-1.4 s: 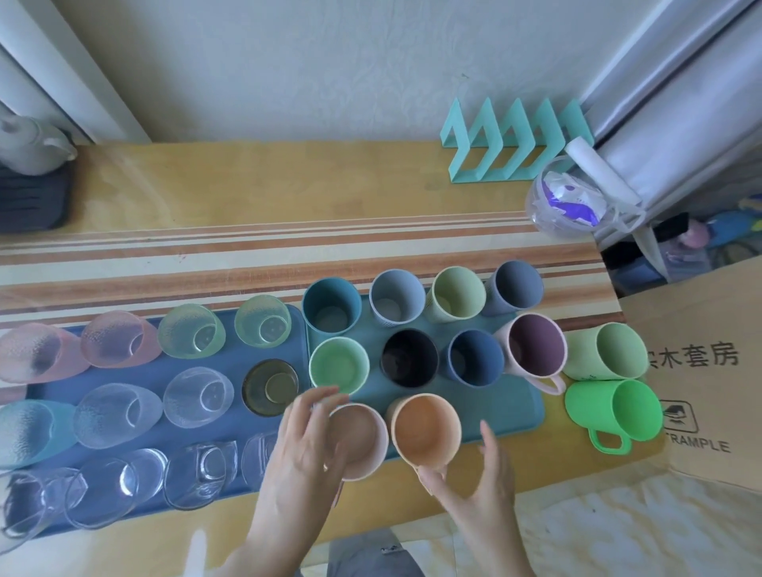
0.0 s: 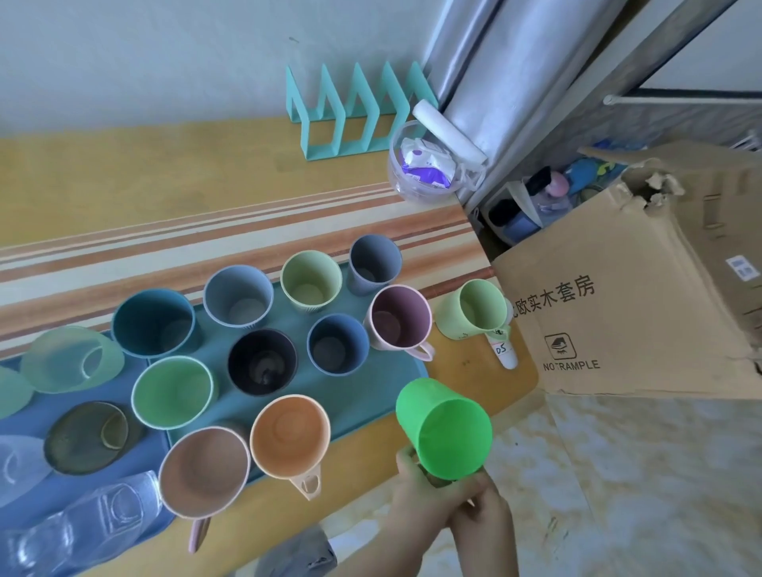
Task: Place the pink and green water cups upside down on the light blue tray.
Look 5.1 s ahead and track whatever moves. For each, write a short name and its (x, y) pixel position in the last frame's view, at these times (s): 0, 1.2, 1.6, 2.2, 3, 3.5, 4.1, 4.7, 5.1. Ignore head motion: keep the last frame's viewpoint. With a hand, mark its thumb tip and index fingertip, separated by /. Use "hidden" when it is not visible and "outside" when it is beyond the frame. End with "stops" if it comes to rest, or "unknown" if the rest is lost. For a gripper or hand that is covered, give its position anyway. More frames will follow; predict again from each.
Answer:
bright green mug: (444, 428) (402, 454) (378, 421) (360, 408) (357, 400) (356, 408) (353, 399) stops
pale green mug with handle: (474, 309) (472, 313) (475, 379) (413, 389) (399, 374) stops
left hand: (494, 487)/(433, 451) (437, 498)/(432, 498) (410, 456)/(409, 463) (391, 434)/(394, 446) (381, 425)/(383, 436) (380, 430)/(382, 433) (375, 422)/(377, 426) (369, 441)/(378, 429) (382, 504)/(390, 490)
right hand: (432, 494)/(439, 467) (496, 335)/(494, 335) (497, 422)/(492, 431) (435, 428)/(428, 438) (435, 411)/(439, 409) (308, 373)/(348, 304) (303, 365)/(349, 291) (339, 437)/(372, 370) (353, 435)/(365, 370)

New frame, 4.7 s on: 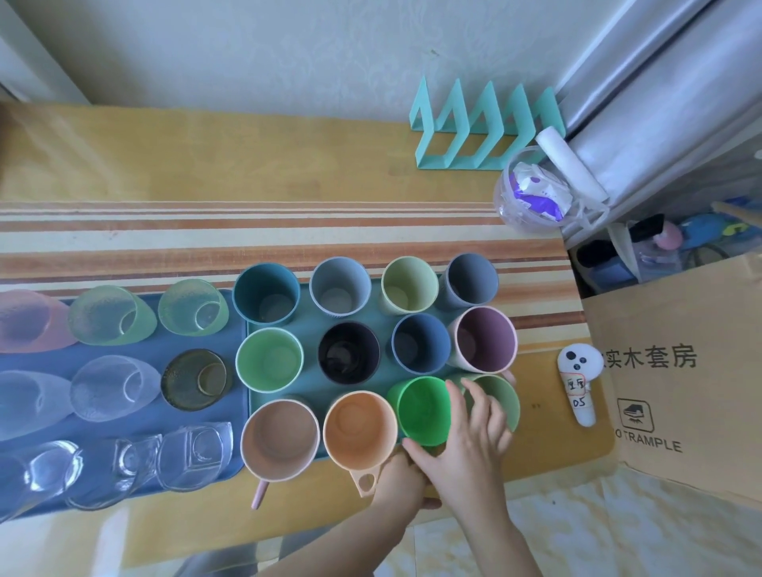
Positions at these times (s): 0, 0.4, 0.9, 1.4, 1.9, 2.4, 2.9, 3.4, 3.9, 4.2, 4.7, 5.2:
left hand: (428, 458)/(438, 448) (437, 527)/(443, 515) (369, 469)/(390, 459) (347, 463)/(372, 442) (345, 460)/(369, 441) (340, 460)/(365, 437) (332, 458)/(357, 435) (326, 463)/(353, 439) (319, 472)/(345, 450) (306, 476)/(333, 468) (282, 453)/(275, 380) (282, 509)/(246, 421)
right hand: (401, 445)/(446, 388) (414, 447)/(439, 386) (462, 371)/(519, 332) (460, 340)/(513, 305) (461, 364)/(497, 305) (460, 370)/(501, 298) (453, 302)/(460, 244) (461, 299)/(486, 243) (506, 367)/(501, 370) (510, 363)/(505, 366) (389, 410)/(407, 353) (331, 495)/(378, 395)

